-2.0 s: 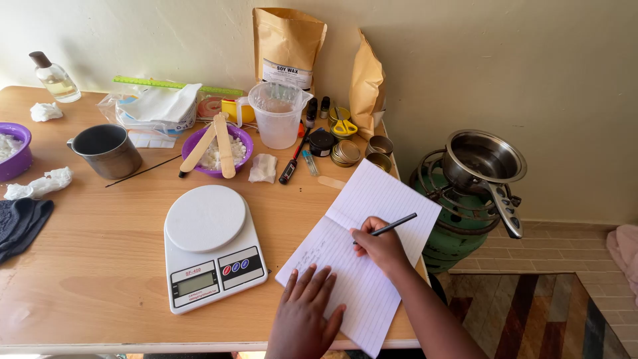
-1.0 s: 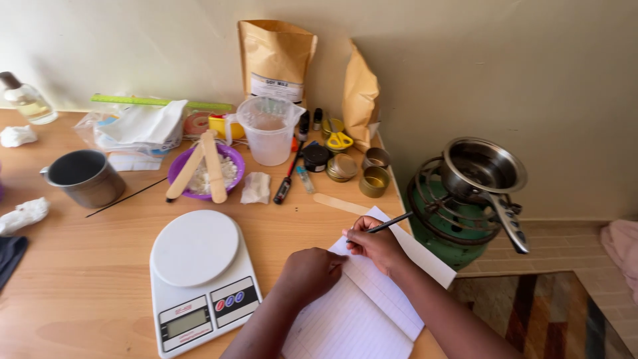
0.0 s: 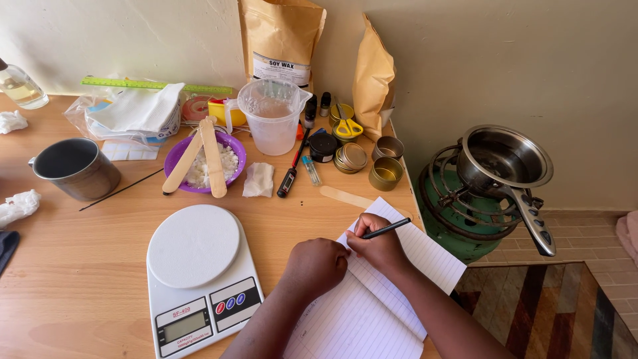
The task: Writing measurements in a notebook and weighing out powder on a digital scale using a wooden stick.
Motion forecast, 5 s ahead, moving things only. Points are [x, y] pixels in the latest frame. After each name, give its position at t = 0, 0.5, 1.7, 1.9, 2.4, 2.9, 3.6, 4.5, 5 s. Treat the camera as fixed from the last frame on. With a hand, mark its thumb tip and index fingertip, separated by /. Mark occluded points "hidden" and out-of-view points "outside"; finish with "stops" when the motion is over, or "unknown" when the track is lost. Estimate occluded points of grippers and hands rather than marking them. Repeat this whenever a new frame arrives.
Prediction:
black pen: [380, 231] [383, 230] [384, 229] [385, 230] [388, 225] [385, 228] [393, 220] [448, 344] outside
left hand: [338, 258]/[346, 260] [339, 252]/[343, 256] [338, 251]/[341, 261] [337, 251]/[340, 261] [338, 251]/[341, 260] [339, 251]/[342, 261] [339, 251]/[342, 261] [285, 333]/[302, 321] outside
right hand: [347, 234]/[361, 240] [349, 233]/[362, 238] [350, 233]/[363, 238] [351, 231]/[364, 237] [352, 229]/[364, 235] [355, 228]/[364, 235] [357, 215]/[365, 223] [400, 316]/[401, 302] outside/[413, 307]

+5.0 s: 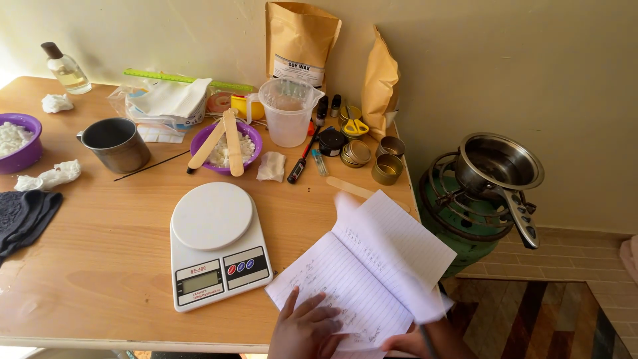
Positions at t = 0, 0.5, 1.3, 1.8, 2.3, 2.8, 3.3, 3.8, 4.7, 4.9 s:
black pen: [428, 340] [452, 298] [461, 306] [461, 311] [430, 308] [465, 332] [417, 321] [413, 209] [388, 207] [389, 207]
left hand: [345, 333]/[339, 330] [357, 343]/[347, 318] [394, 311]/[396, 271] [366, 334]/[355, 304] unknown
right hand: [379, 344]/[407, 290] [426, 268]/[425, 250] [426, 286]/[432, 259] [420, 291]/[421, 265] [405, 290]/[403, 271] [428, 303]/[414, 287] [388, 300]/[373, 293] [391, 201]/[390, 205] [357, 207]/[371, 212] [359, 207]/[372, 212]

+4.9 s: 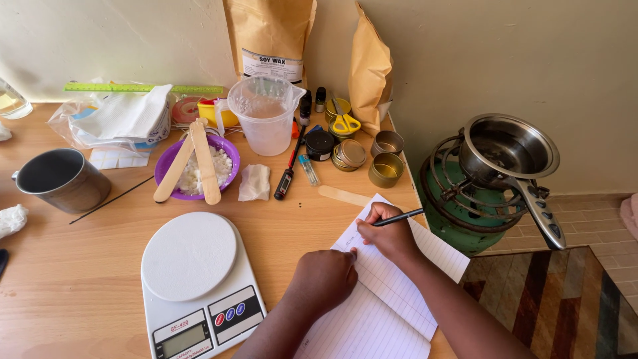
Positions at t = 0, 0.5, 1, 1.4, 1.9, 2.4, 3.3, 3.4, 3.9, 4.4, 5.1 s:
black pen: [393, 220] [391, 237] [385, 236] [386, 236] [387, 235] [390, 233] [393, 230] [393, 231] [413, 218] [406, 222] [398, 226]
left hand: [350, 264]/[350, 261] [340, 265]/[345, 272] [336, 262]/[345, 266] [337, 259]/[341, 267] [338, 258]/[341, 266] [338, 259]/[340, 268] [338, 260]/[339, 269] [338, 260]/[340, 269] [339, 262]/[341, 266] [340, 263]/[342, 266] [343, 268]/[354, 268]
right hand: [358, 222]/[373, 228] [350, 238]/[364, 243] [347, 242]/[363, 247] [348, 241]/[361, 246] [351, 240]/[363, 244] [352, 238]/[364, 243] [358, 235]/[367, 239] [357, 235]/[367, 239] [372, 212]/[386, 215] [366, 227]/[377, 222] [359, 227]/[373, 232]

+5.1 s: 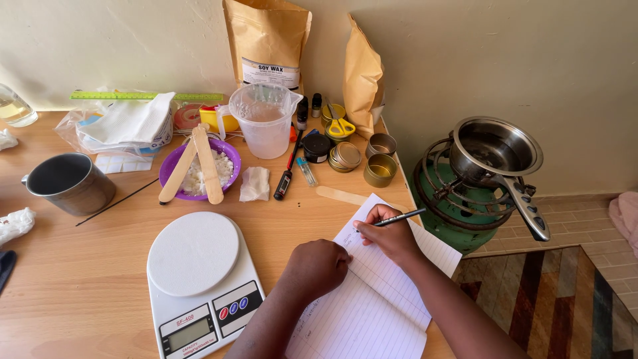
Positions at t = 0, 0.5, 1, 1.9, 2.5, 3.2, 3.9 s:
black pen: [392, 220] [390, 220] [392, 218] [392, 221] [393, 220] [390, 235] [385, 232]
right hand: [355, 223]/[369, 227] [357, 222]/[373, 228] [359, 222]/[374, 229] [359, 220]/[375, 228] [360, 219]/[378, 228] [348, 234]/[365, 242] [348, 239]/[361, 245]

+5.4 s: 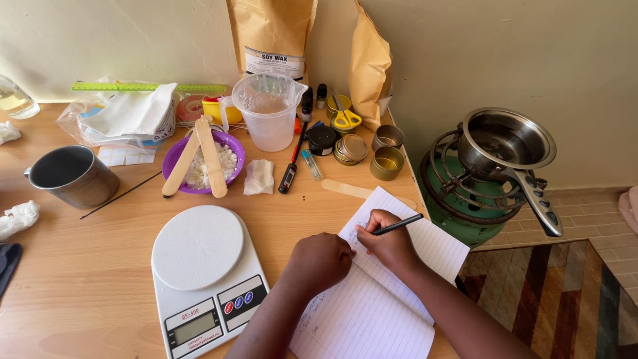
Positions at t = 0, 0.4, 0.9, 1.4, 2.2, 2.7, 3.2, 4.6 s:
black pen: [392, 227] [397, 223] [399, 221] [399, 221] [416, 215] [397, 229] stops
right hand: [356, 230]/[370, 237] [360, 224]/[373, 232] [360, 224]/[373, 231] [362, 222]/[374, 230] [373, 212]/[385, 218] [358, 234]/[373, 237] [357, 233]/[374, 240] [359, 233]/[377, 241]

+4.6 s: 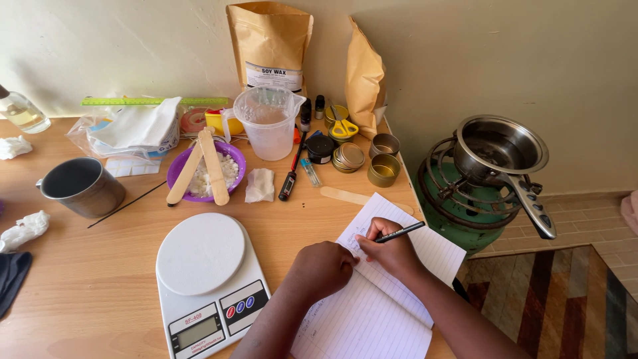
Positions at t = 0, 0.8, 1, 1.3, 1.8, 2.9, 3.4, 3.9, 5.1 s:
right hand: [357, 238]/[374, 245] [363, 228]/[378, 238] [361, 228]/[377, 237] [361, 225]/[376, 235] [358, 230]/[373, 235] [362, 233]/[379, 238] [362, 230]/[381, 237] [364, 229]/[382, 237] [369, 228]/[385, 235]

